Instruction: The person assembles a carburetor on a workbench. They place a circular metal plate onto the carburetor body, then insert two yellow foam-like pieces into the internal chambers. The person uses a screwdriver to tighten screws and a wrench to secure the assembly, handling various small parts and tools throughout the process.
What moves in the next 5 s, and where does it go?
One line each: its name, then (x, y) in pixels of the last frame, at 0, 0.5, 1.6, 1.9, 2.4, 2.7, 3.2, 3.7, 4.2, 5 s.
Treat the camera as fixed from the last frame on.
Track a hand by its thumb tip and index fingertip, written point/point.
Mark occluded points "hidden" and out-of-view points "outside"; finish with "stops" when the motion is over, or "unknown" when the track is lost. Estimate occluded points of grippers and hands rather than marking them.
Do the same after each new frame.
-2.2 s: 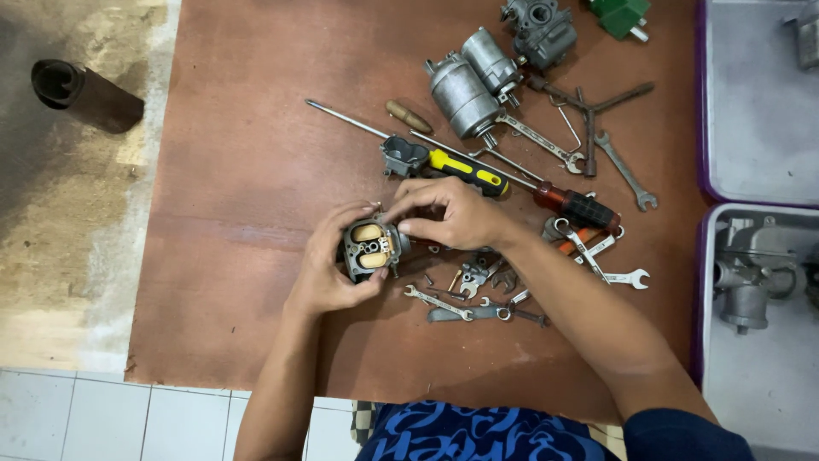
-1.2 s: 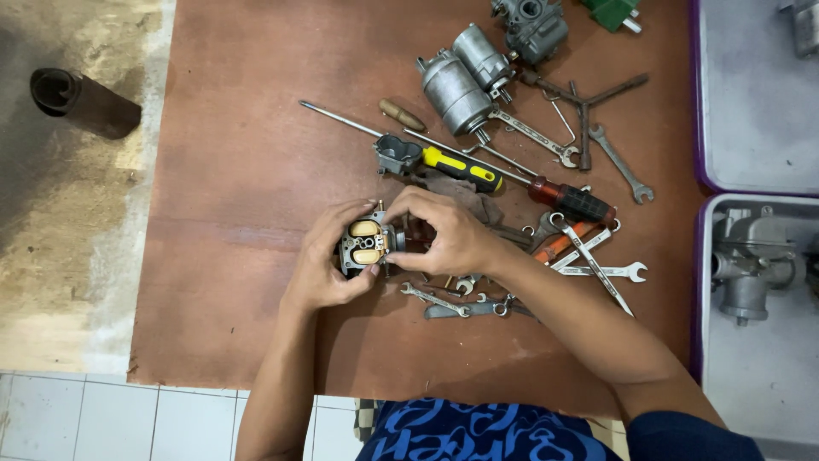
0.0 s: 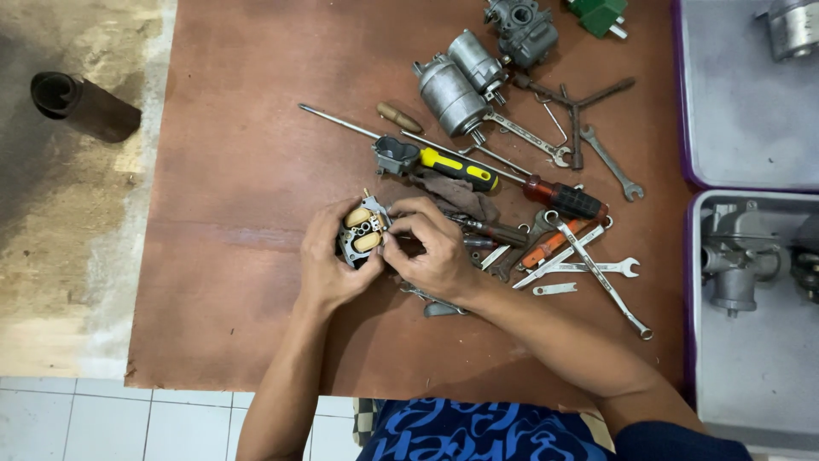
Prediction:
carburetor body with yellow floats: (365, 233) (364, 233) (369, 235) (367, 235) (366, 236) (367, 237) (366, 235) (368, 235) (367, 242) (372, 248)
thin metal pin: (442, 292) (442, 292) (442, 292) (442, 292) (442, 292) (442, 292) (440, 279) (437, 265) (434, 250) (397, 203)
left hand: (381, 249)/(358, 200) (381, 252)/(359, 200) (378, 260)/(365, 203) (379, 258)/(364, 202) (374, 261)/(364, 203) (375, 263)/(364, 204) (375, 260)/(364, 203) (375, 260)/(365, 202) (376, 268)/(371, 207) (379, 274)/(376, 216)
right hand: (382, 231)/(390, 231) (381, 230)/(390, 228) (404, 233)/(381, 208) (425, 230)/(415, 219) (464, 225)/(459, 222) (471, 221)/(468, 215) (447, 293)/(450, 290) (440, 294)/(441, 287) (437, 261)/(434, 252) (400, 210)/(401, 189)

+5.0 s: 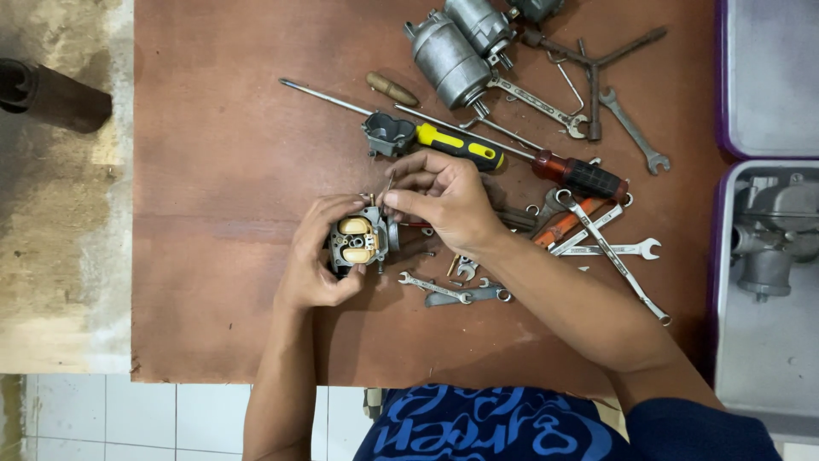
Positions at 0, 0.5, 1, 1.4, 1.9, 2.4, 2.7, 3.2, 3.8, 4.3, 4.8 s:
carburetor body with yellow floats: (361, 241) (363, 241) (364, 241) (364, 240) (360, 223) (360, 230) (360, 230) (355, 219) (356, 223) stops
thin metal pin: (386, 190) (386, 191) (384, 197) (381, 183) (394, 229) (386, 234) (386, 234) (393, 239) (426, 249) hidden hidden
left hand: (370, 268)/(364, 205) (371, 266)/(367, 204) (372, 265)/(368, 205) (374, 267)/(368, 205) (381, 248)/(351, 190) (384, 250)/(349, 195) (387, 251)/(347, 192) (378, 239)/(337, 188) (380, 247)/(340, 184) (384, 254)/(342, 187) (383, 254)/(342, 192)
right hand: (390, 197)/(390, 172) (385, 202)/(387, 174) (381, 209)/(382, 179) (383, 191)/(381, 166) (393, 230)/(395, 214) (389, 233)/(394, 235) (393, 235)/(397, 240) (397, 243)/(408, 245) (427, 260)/(439, 252) (438, 240)/(450, 238) (409, 214)/(387, 205)

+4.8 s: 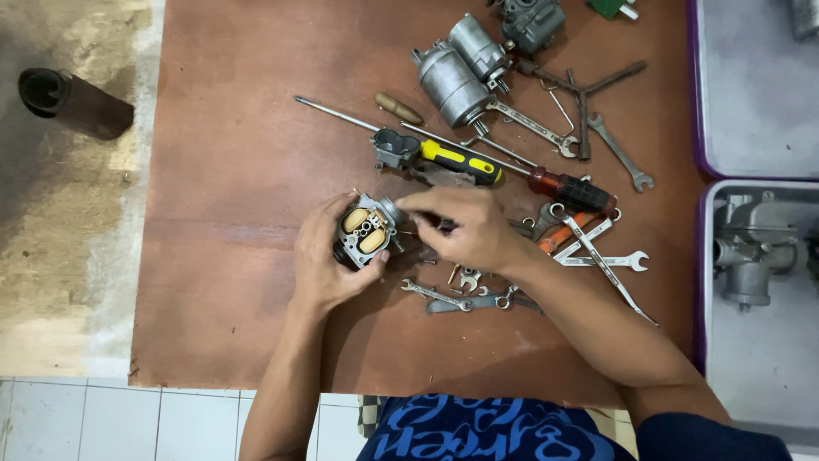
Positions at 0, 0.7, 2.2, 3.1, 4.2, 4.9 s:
left hand: (391, 256)/(355, 196) (394, 249)/(354, 193) (390, 239)/(358, 198) (390, 241)/(359, 199) (390, 239)/(358, 198) (401, 269)/(345, 177)
right hand: (418, 217)/(399, 206) (410, 219)/(383, 216) (370, 188)/(360, 173) (367, 196)/(355, 184) (388, 199)/(374, 199) (394, 234)/(381, 204)

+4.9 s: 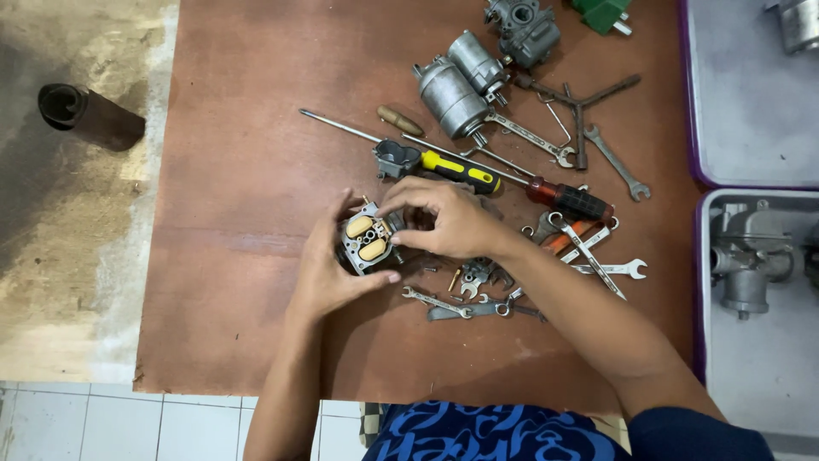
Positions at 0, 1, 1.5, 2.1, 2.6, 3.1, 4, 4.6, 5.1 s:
carburetor body with yellow floats: (369, 238) (371, 244) (371, 247) (368, 235) (369, 232) (370, 231) (368, 228) stops
brass jet tube: (454, 279) (454, 279) (454, 279) (454, 279) (454, 279) (451, 276) (461, 137) (474, 101) (480, 70)
left hand: (400, 279)/(346, 189) (391, 276)/(356, 195) (388, 282)/(365, 204) (384, 270)/(359, 202) (378, 255)/(360, 201) (379, 252)/(361, 201) (372, 255)/(358, 200) (368, 250)/(358, 191) (371, 251)/(357, 189)
right hand: (392, 244)/(381, 215) (393, 247)/(385, 222) (391, 257)/(380, 222) (436, 229)/(421, 186) (460, 281)/(462, 267) (465, 273)/(465, 264) (476, 144)/(469, 124) (486, 95)/(493, 76) (501, 62)/(484, 44)

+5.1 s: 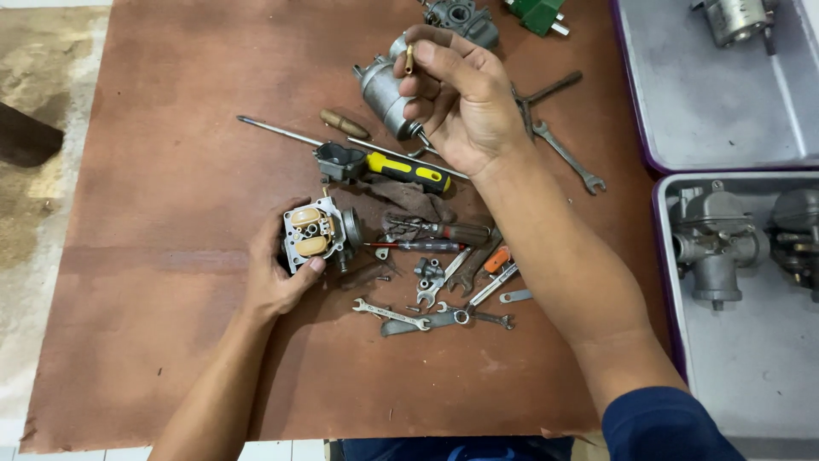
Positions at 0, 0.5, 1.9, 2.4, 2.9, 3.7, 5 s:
brass jet tube: (409, 59) (403, 79) (324, 222) (316, 229) (315, 232) hidden hidden
left hand: (320, 262)/(305, 200) (320, 261)/(303, 199) (340, 266)/(313, 196) stops
right hand: (428, 49)/(410, 35) (416, 71)/(405, 43) (329, 216)/(311, 219) (322, 230)/(308, 224) (317, 240)/(310, 225) (311, 241)/(317, 227) (316, 231)/(316, 223)

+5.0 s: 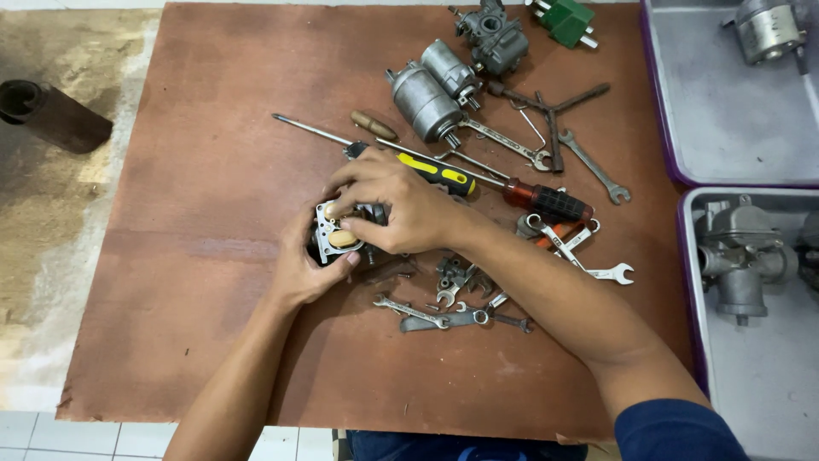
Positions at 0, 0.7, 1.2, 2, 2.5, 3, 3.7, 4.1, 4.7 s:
right hand: (340, 228)/(341, 220) (337, 230)/(341, 222) (344, 205)/(337, 188) (429, 211)/(431, 204) (440, 280)/(433, 266) (444, 217)/(448, 194) (465, 193)/(472, 182) (497, 209)/(507, 203) (505, 226)/(512, 207)

